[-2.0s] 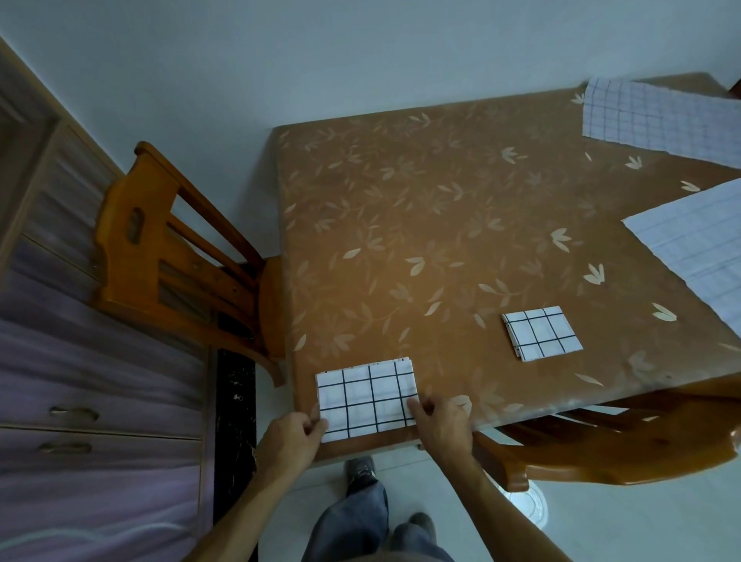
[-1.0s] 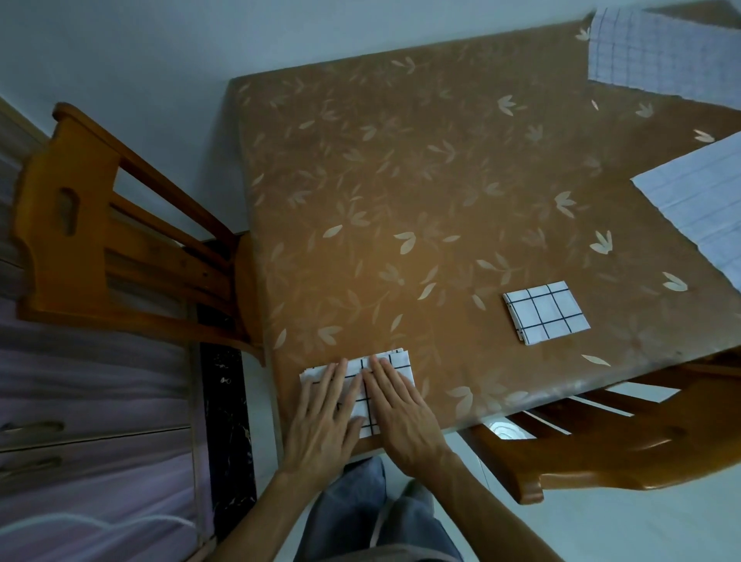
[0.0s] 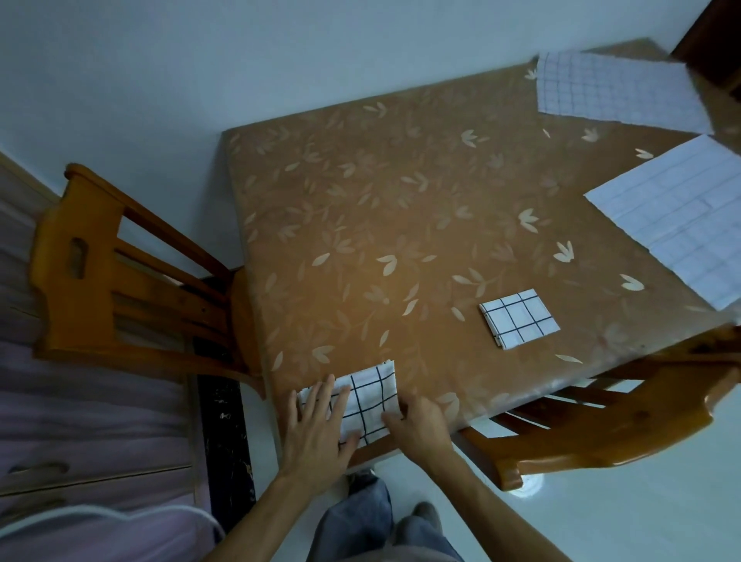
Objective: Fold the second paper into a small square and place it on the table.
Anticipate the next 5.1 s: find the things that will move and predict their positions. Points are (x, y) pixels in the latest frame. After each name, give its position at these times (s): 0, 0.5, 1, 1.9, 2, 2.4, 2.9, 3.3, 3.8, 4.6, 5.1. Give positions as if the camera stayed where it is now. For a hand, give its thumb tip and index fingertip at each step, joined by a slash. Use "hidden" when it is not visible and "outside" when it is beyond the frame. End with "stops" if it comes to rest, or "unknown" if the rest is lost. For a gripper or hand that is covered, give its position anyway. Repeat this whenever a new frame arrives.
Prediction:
white grid-patterned paper: (351, 406) (358, 356) (360, 332) (359, 339) (361, 337) (362, 336) (357, 339) (366, 331) (386, 351) (392, 345) (396, 344)
left hand: (360, 431)/(343, 392) (341, 362)/(340, 348) (334, 322)/(343, 315) (316, 309)/(327, 313) (316, 311)/(327, 312) (317, 313)/(329, 311) (327, 292)/(337, 292) (357, 316)/(351, 313) (374, 347)/(367, 328) (383, 360)/(392, 325) (385, 357)/(390, 328)
right hand: (389, 412)/(389, 407) (388, 348)/(391, 347) (390, 329)/(383, 320) (395, 313)/(384, 316) (398, 309)/(387, 317) (407, 314)/(390, 325) (388, 324)/(378, 293) (382, 281)/(396, 315) (408, 330)/(406, 331) (409, 330)/(409, 302) (402, 331)/(421, 308)

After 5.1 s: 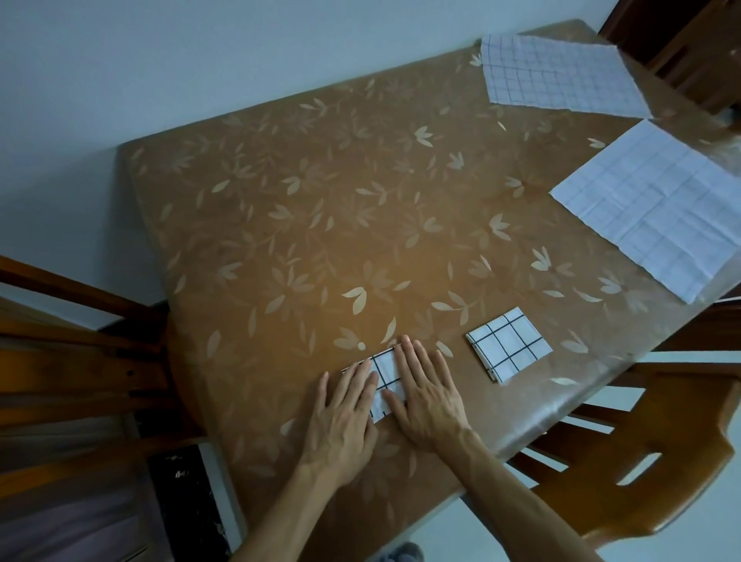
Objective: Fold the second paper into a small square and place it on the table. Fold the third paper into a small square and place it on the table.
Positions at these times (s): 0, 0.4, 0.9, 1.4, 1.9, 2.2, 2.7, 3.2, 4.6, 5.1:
white grid-patterned paper: (376, 386) (391, 379) (378, 380) stops
white grid-patterned paper: (659, 205) (659, 205) (659, 205) (659, 205) (659, 205) (659, 207) (670, 215) (651, 233) (652, 283) (619, 288)
left hand: (371, 419)/(370, 378) (379, 393)/(391, 368) (559, 404)/(562, 398) outside (717, 287)/(710, 276) (675, 293)/(674, 275) (694, 305)/(685, 277) (724, 303)/(726, 301) (667, 297)/(659, 295) (591, 286)/(575, 282)
right hand: (386, 385)/(402, 349) (436, 377)/(427, 365) (718, 399)/(679, 382) outside outside outside outside/(713, 275) (734, 317)/(699, 296) outside (694, 233)/(709, 249)

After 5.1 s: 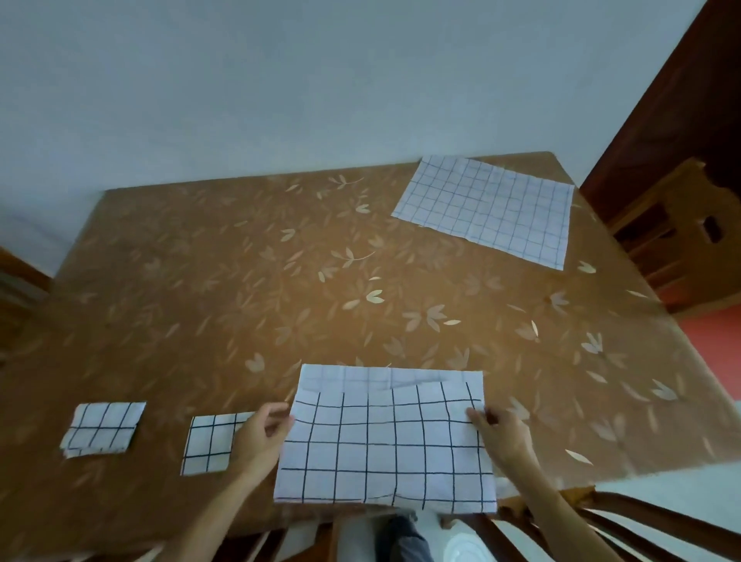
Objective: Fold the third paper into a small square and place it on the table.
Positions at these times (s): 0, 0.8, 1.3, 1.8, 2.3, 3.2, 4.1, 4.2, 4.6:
white grid-patterned paper: (388, 438) (392, 429) (388, 430) (387, 432) (387, 432) (387, 449) (334, 471) (325, 476) (330, 488)
left hand: (294, 419)/(290, 409) (331, 466)/(333, 429) (355, 475)/(351, 433) (349, 477)/(344, 429) (351, 478)/(344, 429) (408, 550)/(407, 479) (279, 524)/(314, 518) (268, 525)/(300, 516) (251, 514)/(266, 510)
right hand: (471, 410)/(480, 435) (416, 430)/(415, 402) (372, 469)/(379, 431) (443, 461)/(462, 425) (474, 478)/(492, 462) (439, 487)/(433, 506) (425, 533)/(421, 507) (416, 537)/(414, 529) (383, 523)/(393, 506)

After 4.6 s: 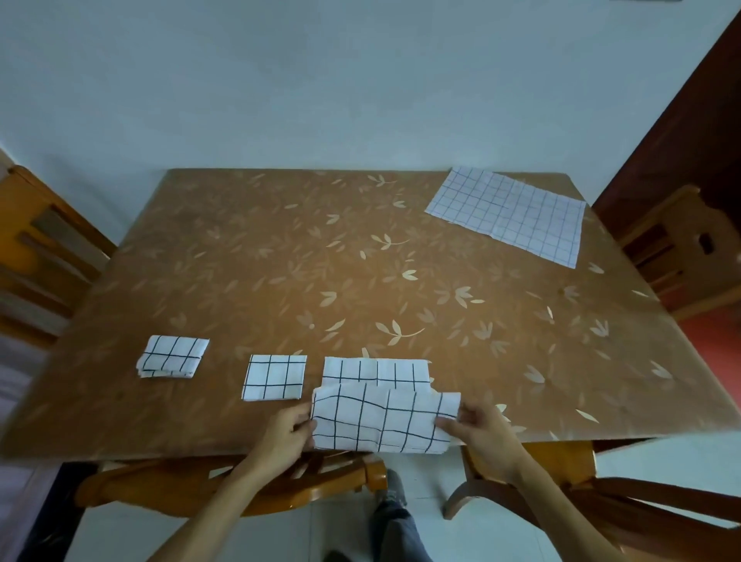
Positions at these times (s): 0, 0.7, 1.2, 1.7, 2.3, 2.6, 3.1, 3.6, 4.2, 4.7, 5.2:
white grid-patterned paper: (380, 408) (376, 398) (379, 393) (379, 397) (381, 375) (407, 354) (390, 357) (394, 348) (394, 350) (388, 369) (394, 366)
left hand: (315, 420)/(329, 415) (319, 411)/(318, 399) (368, 405)/(366, 379) (360, 415)/(349, 381) (389, 415)/(389, 383) (375, 361)/(381, 361) (363, 343)/(364, 335) (339, 344)/(348, 337) (353, 335)/(362, 327) (349, 413)/(378, 376) (371, 383)/(382, 363)
right hand: (433, 422)/(438, 419) (430, 402)/(429, 409) (383, 415)/(383, 384) (414, 433)/(420, 396) (421, 394)/(410, 388) (416, 368)/(455, 312) (423, 355)/(412, 350) (434, 343)/(420, 338) (429, 345)/(431, 323) (414, 368)/(410, 337) (422, 368)/(427, 347)

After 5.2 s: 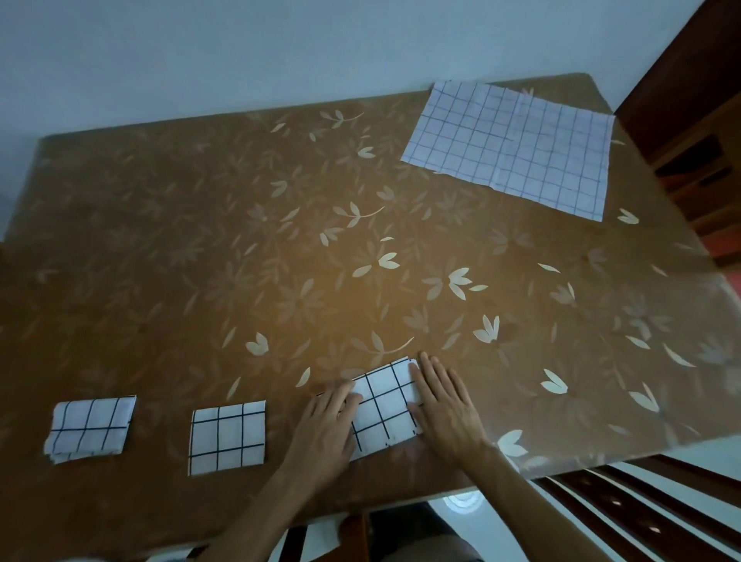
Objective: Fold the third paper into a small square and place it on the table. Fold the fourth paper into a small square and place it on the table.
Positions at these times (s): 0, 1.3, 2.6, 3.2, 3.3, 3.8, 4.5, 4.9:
white grid-patterned paper: (376, 410) (399, 403) (370, 406) (372, 406) (374, 405) (376, 398) stops
left hand: (351, 429)/(362, 399) (368, 401)/(372, 385) (365, 431)/(359, 389) (362, 422)/(361, 396) (356, 424)/(358, 401) (396, 507)/(403, 495) outside outside
right hand: (413, 399)/(418, 364) (428, 405)/(422, 397) (371, 428)/(373, 387) (397, 418)/(393, 382) (410, 416)/(398, 383) (536, 524)/(531, 489) outside outside

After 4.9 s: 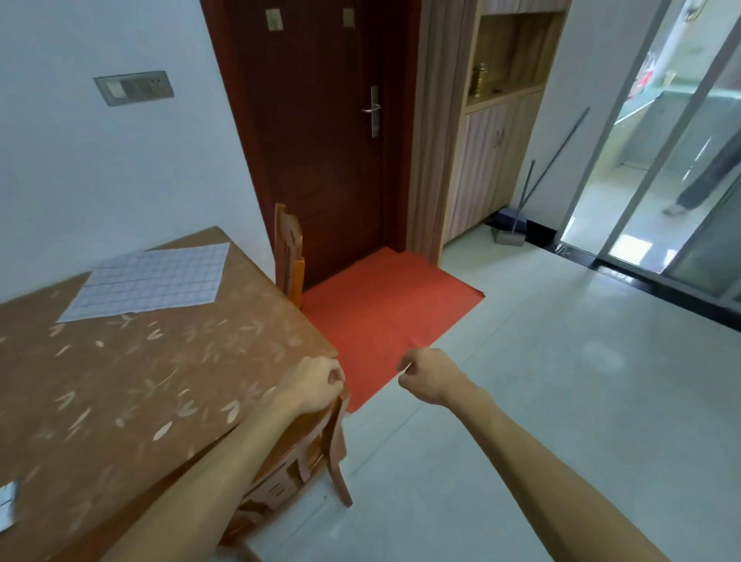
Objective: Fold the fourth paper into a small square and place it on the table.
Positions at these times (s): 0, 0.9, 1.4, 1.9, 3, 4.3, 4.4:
white grid-patterned paper: (150, 280) (150, 280) (150, 280) (150, 280) (165, 279) (223, 269) (221, 270)
left hand: (337, 379)/(344, 381) (335, 278)/(333, 283) unknown
right hand: (408, 374)/(399, 369) (374, 256)/(369, 261) (318, 221)/(311, 226) (270, 223)/(263, 228) (221, 243)/(219, 242) (268, 229)/(266, 229) (259, 224)/(259, 225)

